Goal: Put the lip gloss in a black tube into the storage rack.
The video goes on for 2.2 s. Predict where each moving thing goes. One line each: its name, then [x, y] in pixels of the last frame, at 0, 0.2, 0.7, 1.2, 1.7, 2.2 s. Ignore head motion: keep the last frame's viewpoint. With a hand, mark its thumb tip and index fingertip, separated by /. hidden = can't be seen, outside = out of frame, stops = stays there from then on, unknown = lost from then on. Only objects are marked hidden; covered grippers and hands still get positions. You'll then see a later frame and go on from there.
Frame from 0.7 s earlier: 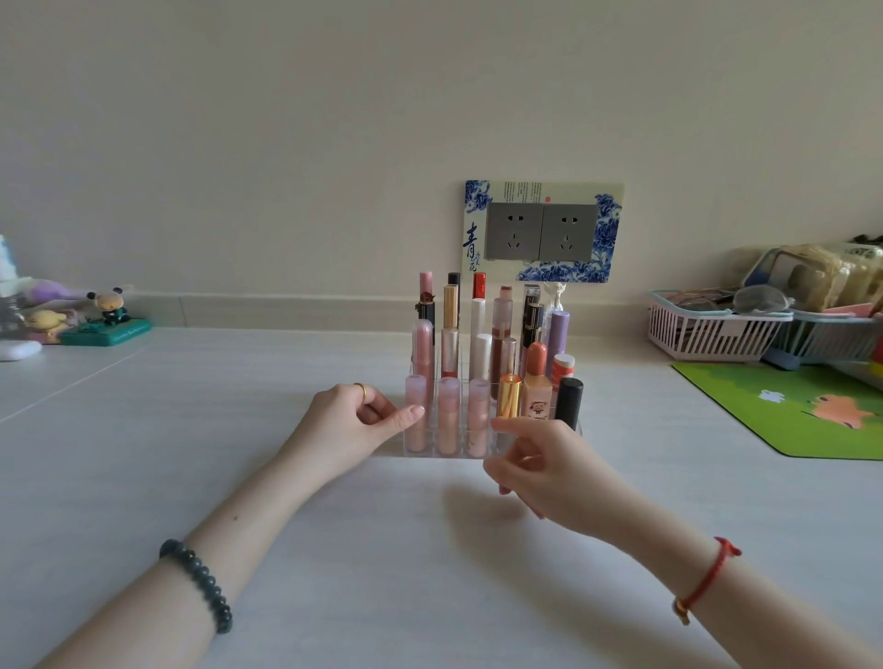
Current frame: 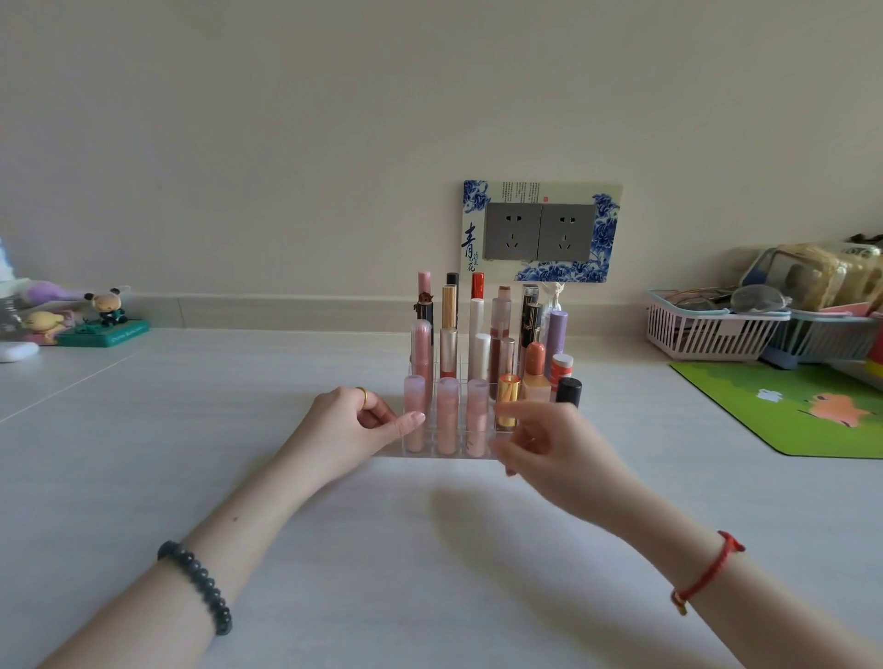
black lip gloss tube: [567, 399] [567, 399] [564, 415] stops
left hand: [423, 414]/[394, 431] [422, 414]/[394, 432] [424, 414]/[396, 436] [424, 414]/[398, 433] [423, 415]/[397, 435] [424, 425]/[398, 408]
right hand: [487, 433]/[482, 420] [520, 420]/[504, 410] [548, 378]/[535, 362] [523, 385]/[530, 367] [525, 384]/[529, 368] [600, 349]/[585, 351]

